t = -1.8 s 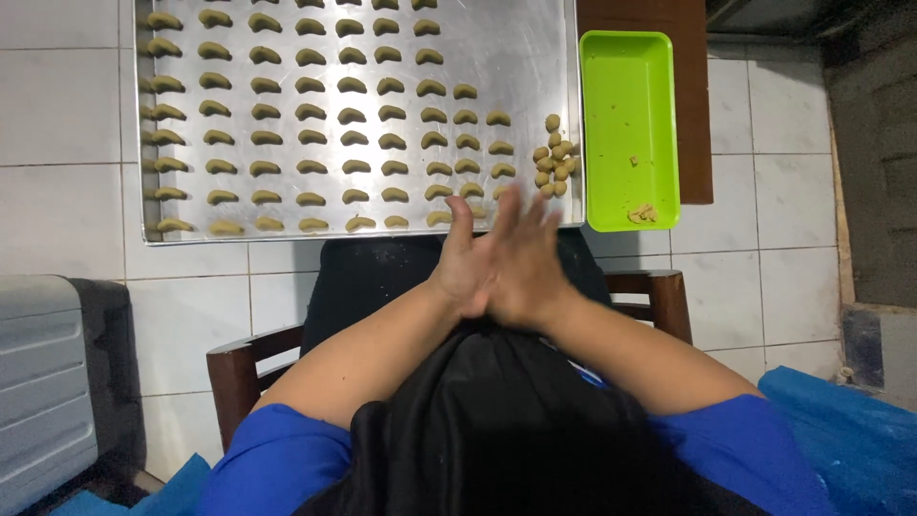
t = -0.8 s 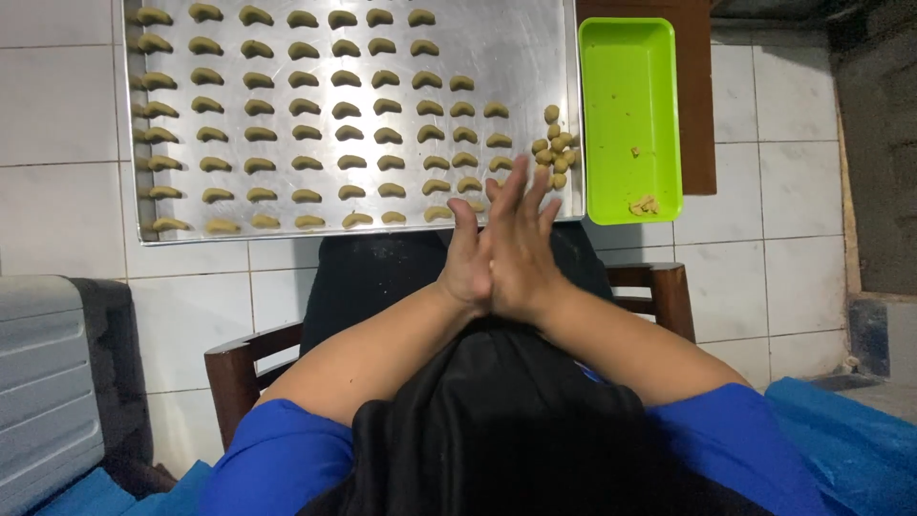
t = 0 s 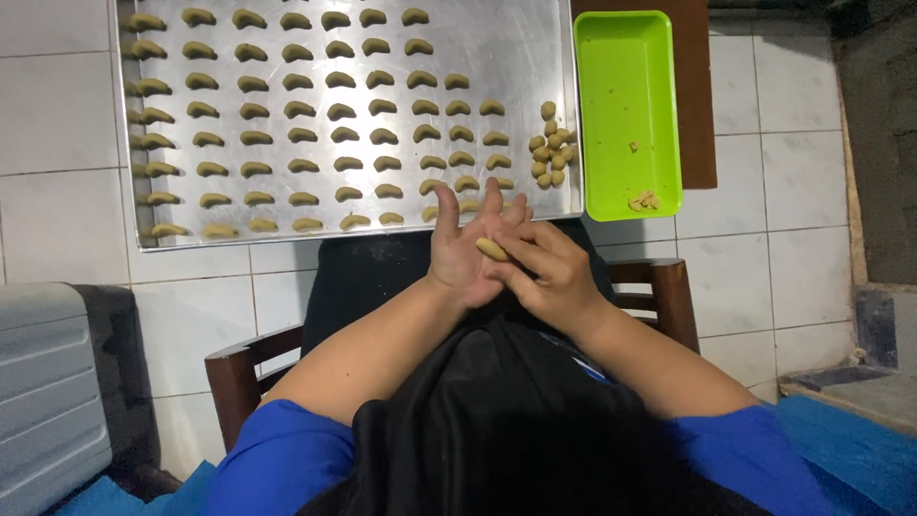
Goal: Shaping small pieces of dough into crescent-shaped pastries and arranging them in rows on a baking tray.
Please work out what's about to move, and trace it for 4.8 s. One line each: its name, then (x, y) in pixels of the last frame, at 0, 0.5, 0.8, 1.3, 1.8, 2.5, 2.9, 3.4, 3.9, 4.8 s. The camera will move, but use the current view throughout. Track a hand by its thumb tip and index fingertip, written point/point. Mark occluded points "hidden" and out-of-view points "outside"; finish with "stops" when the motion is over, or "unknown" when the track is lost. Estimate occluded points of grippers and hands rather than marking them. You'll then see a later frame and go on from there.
crescent dough piece: (491, 249) (500, 240) (497, 236) (504, 172) (510, 117) (489, 85) (493, 81) (489, 83) (465, 55) (455, 55)
left hand: (428, 195)/(494, 176) (488, 183)/(506, 188) (481, 188)/(499, 189) (494, 187)/(500, 180) (472, 158)/(473, 156) (483, 165)/(484, 155) (474, 167)/(474, 157) (479, 172)/(477, 156) (442, 143)/(437, 122) (430, 139)/(428, 122)
right hand: (483, 268)/(491, 235) (496, 249)/(497, 224) (493, 238)/(490, 225) (499, 232)/(490, 229) (513, 125)/(513, 109) (496, 89)/(494, 76) (503, 105)/(504, 87) (497, 90)/(498, 66) (473, 60)/(470, 44) (491, 120)/(488, 97)

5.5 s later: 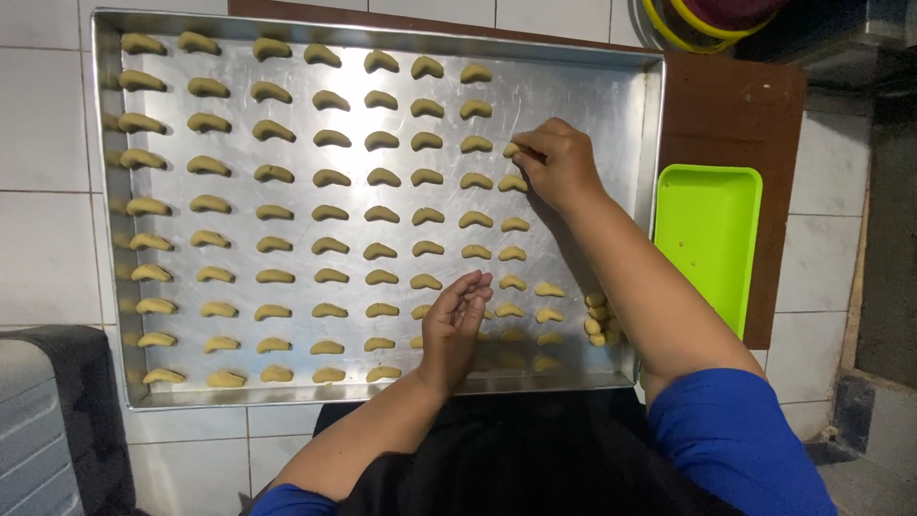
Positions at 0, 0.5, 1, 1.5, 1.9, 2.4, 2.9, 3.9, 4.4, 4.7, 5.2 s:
crescent dough piece: (549, 290) (549, 290) (549, 290) (551, 291) (549, 172) (510, 118) (517, 119) (517, 119) (510, 119) (510, 121) (514, 112)
crescent dough piece: (549, 315) (549, 315) (549, 315) (549, 315) (549, 315) (549, 315) (549, 315) (512, 81) (519, 78) stops
right hand: (517, 154)/(514, 138) (514, 189)/(512, 172) (528, 223)/(536, 201) (550, 306)/(547, 287) (559, 176)/(556, 161) (519, 126)/(512, 103) (561, 304)/(555, 281) (524, 82)/(516, 70) (513, 132)/(514, 111) (512, 125)/(512, 111) (515, 116)/(519, 103)

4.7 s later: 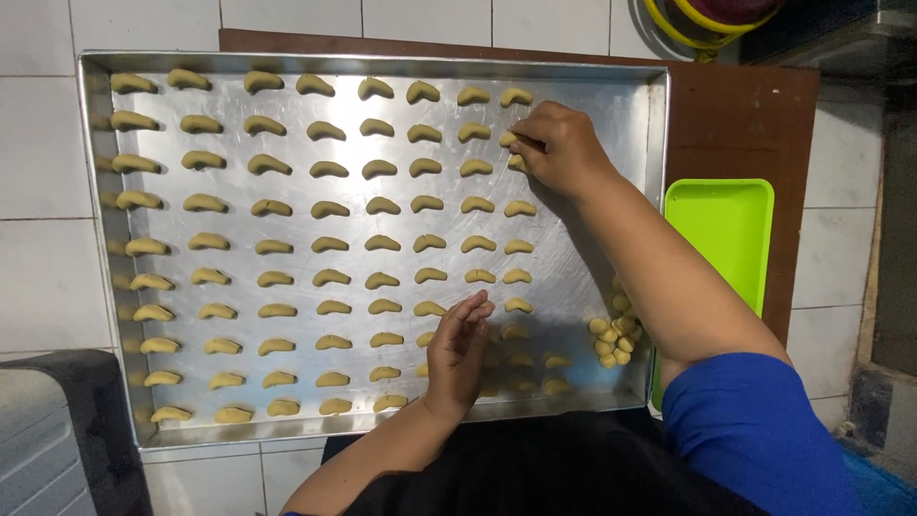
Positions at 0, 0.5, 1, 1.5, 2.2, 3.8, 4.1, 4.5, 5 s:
left hand: (483, 326)/(481, 299) (485, 328)/(480, 299) (486, 327)/(481, 299) (488, 323)/(482, 296) (496, 329)/(492, 303) (497, 392)/(598, 382) (519, 429)/(578, 381) (522, 439)/(594, 383) (507, 381)/(559, 353)
right hand: (511, 143)/(510, 129) (515, 135)/(518, 121) (517, 176)/(515, 161) (563, 342)/(558, 320) (555, 354)/(555, 353) outside/(551, 431) outside/(570, 450) (553, 497)/(588, 443) (555, 482)/(593, 415)

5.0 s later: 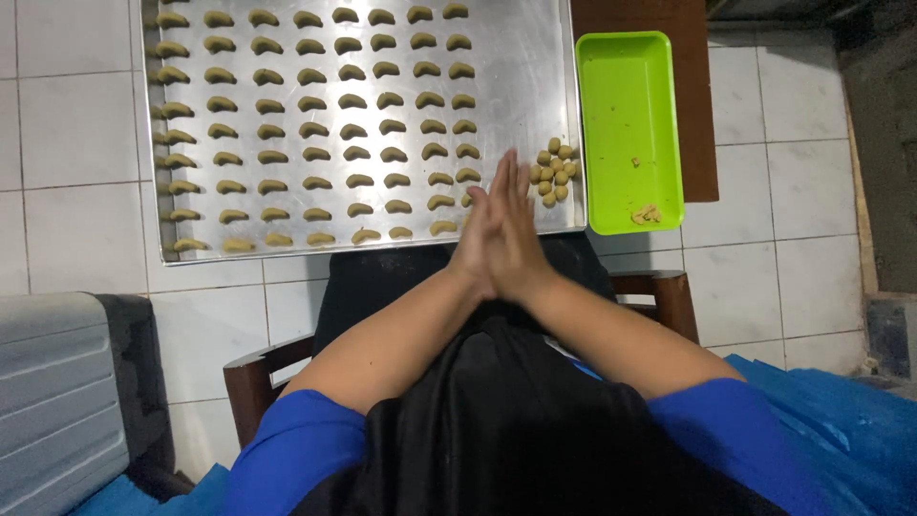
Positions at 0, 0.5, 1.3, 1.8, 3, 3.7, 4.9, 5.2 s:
left hand: (451, 187)/(499, 175) (457, 178)/(522, 190) (455, 170)/(525, 178) (463, 171)/(547, 185) (442, 184)/(532, 187) (442, 187)/(521, 187) (447, 189)/(526, 197) (447, 184)/(536, 193)
right hand: (477, 215)/(503, 159) (462, 282)/(496, 193) (462, 244)/(509, 170) (465, 244)/(500, 171) (442, 319)/(465, 212) (437, 287)/(480, 192) (458, 291)/(480, 201) (442, 301)/(470, 198)

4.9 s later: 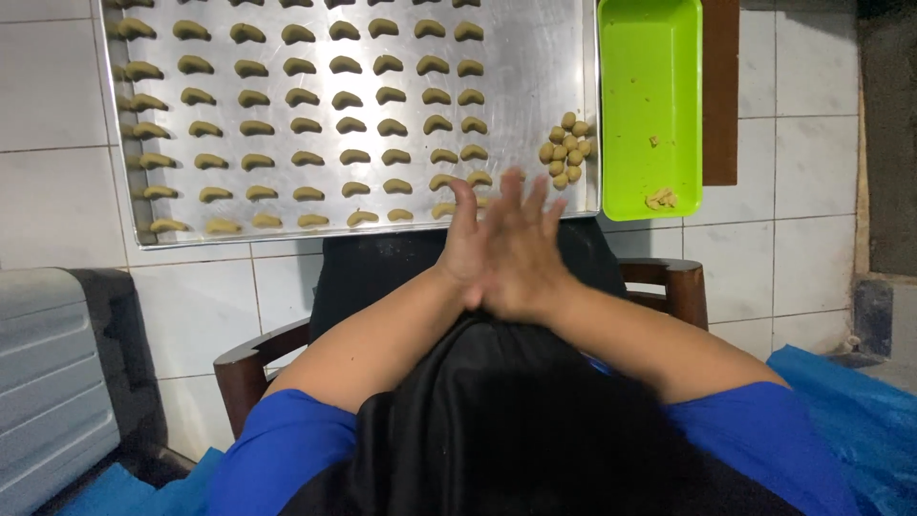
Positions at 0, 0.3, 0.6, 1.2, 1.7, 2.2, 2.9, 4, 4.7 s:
left hand: (457, 173)/(542, 184) (458, 169)/(553, 180) (459, 213)/(543, 177) (445, 167)/(537, 161) (454, 172)/(542, 159) (459, 178)/(550, 182) (446, 178)/(530, 166) (446, 168)/(530, 159) (446, 171)/(549, 172)
right hand: (465, 285)/(492, 188) (448, 295)/(481, 185) (479, 245)/(536, 137) (468, 270)/(504, 169) (489, 208)/(535, 134) (471, 246)/(511, 143) (481, 212)/(527, 131) (473, 275)/(505, 175) (473, 248)/(504, 144)

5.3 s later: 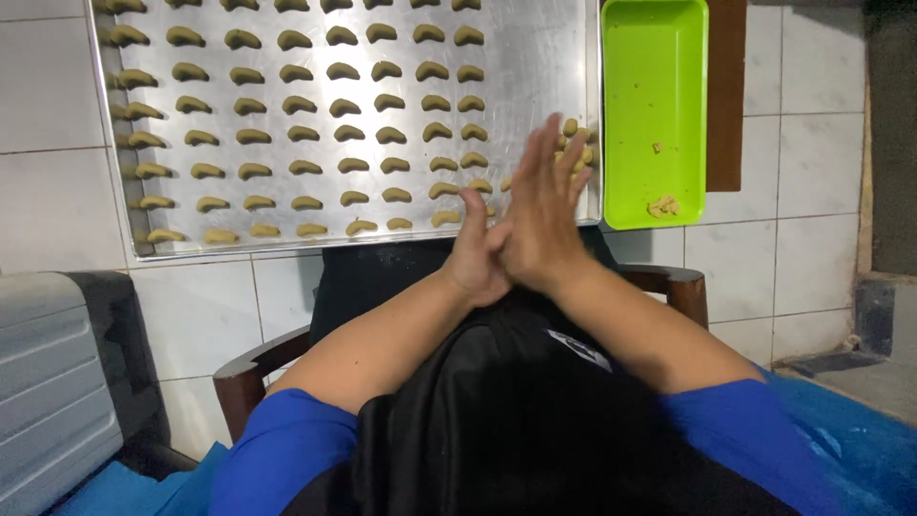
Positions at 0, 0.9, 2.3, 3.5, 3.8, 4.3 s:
left hand: (450, 184)/(529, 166) (454, 185)/(531, 176) (450, 181)/(542, 159) (517, 196)/(523, 177) (500, 193)/(514, 184) (500, 196)/(512, 181)
right hand: (475, 232)/(526, 141) (448, 288)/(489, 187) (483, 246)/(533, 149) (513, 245)/(508, 238) (510, 241)/(506, 234) (510, 237)/(504, 230)

